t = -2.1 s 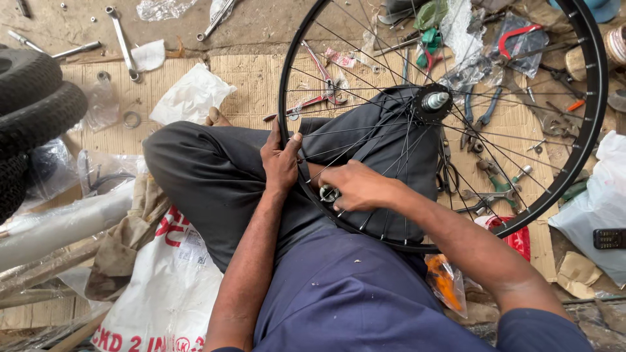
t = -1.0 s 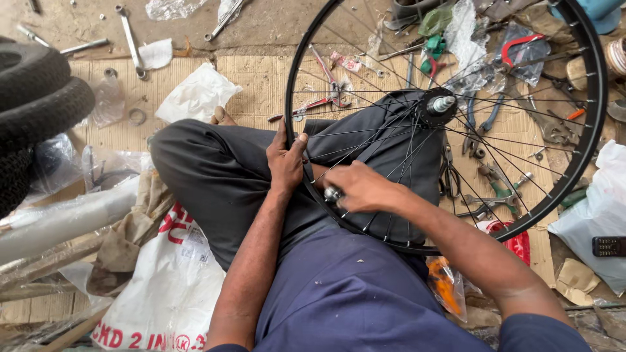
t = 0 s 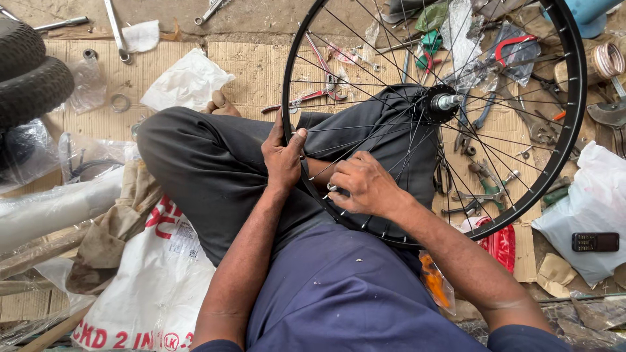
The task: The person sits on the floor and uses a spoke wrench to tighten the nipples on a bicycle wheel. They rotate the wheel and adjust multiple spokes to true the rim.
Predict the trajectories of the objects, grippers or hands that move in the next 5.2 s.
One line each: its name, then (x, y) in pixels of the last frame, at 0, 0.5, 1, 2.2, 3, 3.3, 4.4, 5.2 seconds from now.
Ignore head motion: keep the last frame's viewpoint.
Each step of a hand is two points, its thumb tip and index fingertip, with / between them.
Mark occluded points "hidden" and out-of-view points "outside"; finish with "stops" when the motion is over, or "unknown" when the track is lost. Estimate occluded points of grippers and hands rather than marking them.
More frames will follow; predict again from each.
round silver spoke wrench: (333, 187) (338, 182) (329, 188) (330, 193) (345, 203) stops
right hand: (332, 196)/(339, 187) (345, 179)/(343, 177) (337, 198)/(338, 197) (336, 193)/(334, 184) (367, 207)/(357, 204) (356, 222)/(349, 214) (356, 207)/(352, 203) (353, 207)/(347, 198)

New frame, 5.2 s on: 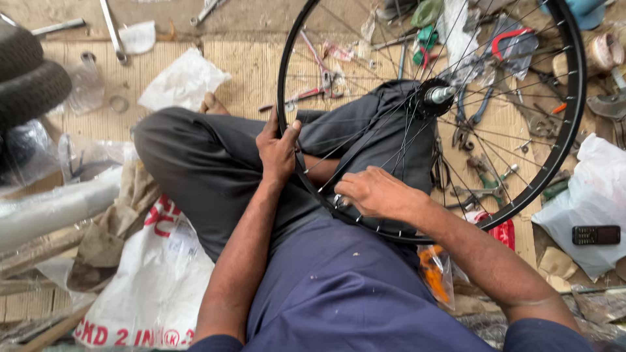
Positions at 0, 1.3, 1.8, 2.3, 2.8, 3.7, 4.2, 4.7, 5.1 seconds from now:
round silver spoke wrench: (341, 200) (317, 182) (320, 186) (323, 188) (324, 187) (338, 165) (326, 191) (335, 196) (337, 172)
right hand: (347, 201)/(340, 192) (327, 183)/(320, 177) (329, 182)/(320, 177) (332, 183)/(327, 178) (332, 182)/(325, 176) (352, 175)/(346, 169) (330, 191)/(324, 185) (345, 206)/(340, 201) (349, 183)/(344, 177)

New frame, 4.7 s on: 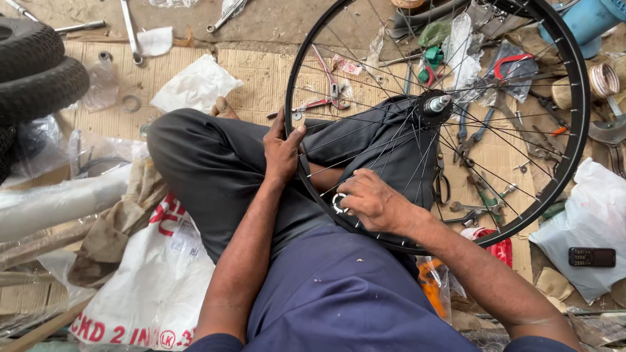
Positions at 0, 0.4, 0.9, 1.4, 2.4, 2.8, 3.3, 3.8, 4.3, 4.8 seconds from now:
round silver spoke wrench: (340, 202) (344, 179) (331, 198) stops
right hand: (350, 213)/(345, 207) (355, 190)/(350, 184) (335, 206)/(331, 192) (336, 203)/(337, 191) (338, 193)/(321, 182) (338, 198)/(327, 184) (338, 204)/(322, 182) (337, 201)/(332, 190) (336, 206)/(323, 179) (339, 207)/(336, 194)

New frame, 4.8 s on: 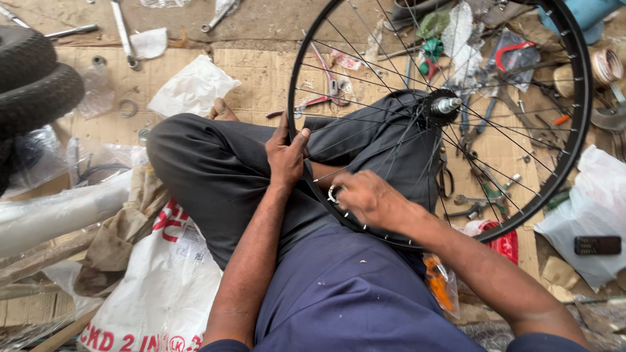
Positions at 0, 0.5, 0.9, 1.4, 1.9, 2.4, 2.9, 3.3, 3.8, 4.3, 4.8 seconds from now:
round silver spoke wrench: (335, 194) (336, 190) (352, 162) (333, 192) (334, 196) (336, 199) (336, 197) (336, 194) (346, 162) (325, 184) (330, 190)
right hand: (343, 207)/(340, 194) (344, 204)/(343, 192) (362, 170)/(357, 167) (341, 201)/(336, 190) (343, 208)/(339, 192) (344, 209)/(340, 194) (343, 208)/(339, 198) (339, 206)/(328, 187) (354, 166)/(346, 158) (331, 193)/(331, 185) (337, 190)/(331, 179)

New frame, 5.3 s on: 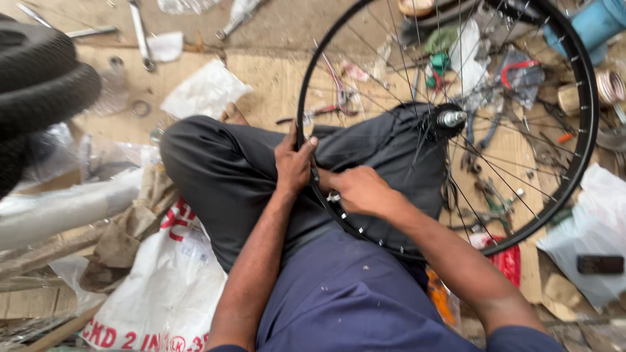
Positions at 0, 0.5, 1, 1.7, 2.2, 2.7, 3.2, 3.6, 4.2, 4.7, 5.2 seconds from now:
round silver spoke wrench: (334, 198) (338, 194) (333, 198) (340, 165) (328, 190) (332, 194) (336, 191) (334, 189) (333, 193) (342, 175) (340, 199)
right hand: (345, 197)/(334, 187) (342, 197)/(336, 189) (342, 196)/(339, 188) (349, 174)/(339, 167) (338, 186)/(334, 183) (340, 201)/(331, 188) (338, 196)/(333, 188) (344, 201)/(340, 194) (339, 194)/(332, 184) (359, 180)/(350, 173) (347, 202)/(341, 196)

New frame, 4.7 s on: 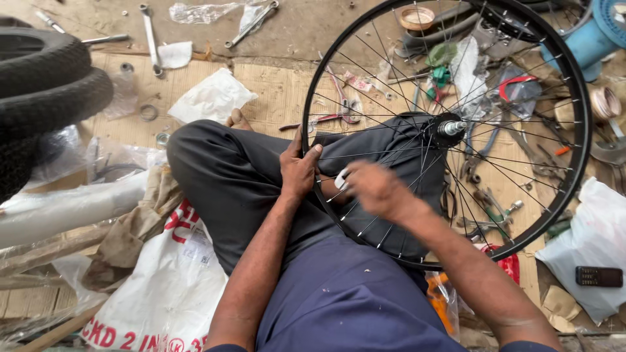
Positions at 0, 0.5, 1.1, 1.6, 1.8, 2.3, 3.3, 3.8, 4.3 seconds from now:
round silver spoke wrench: (342, 180) (340, 204) (343, 213) (349, 212) (366, 184) (341, 208) (332, 202) (333, 207) (337, 208)
right hand: (359, 185)/(350, 178) (347, 207)/(341, 201) (349, 220)/(346, 206) (358, 214)/(355, 210) (379, 193)/(373, 187) (345, 210)/(341, 203) (336, 203)/(335, 197) (341, 208)/(342, 200) (341, 210)/(336, 200)

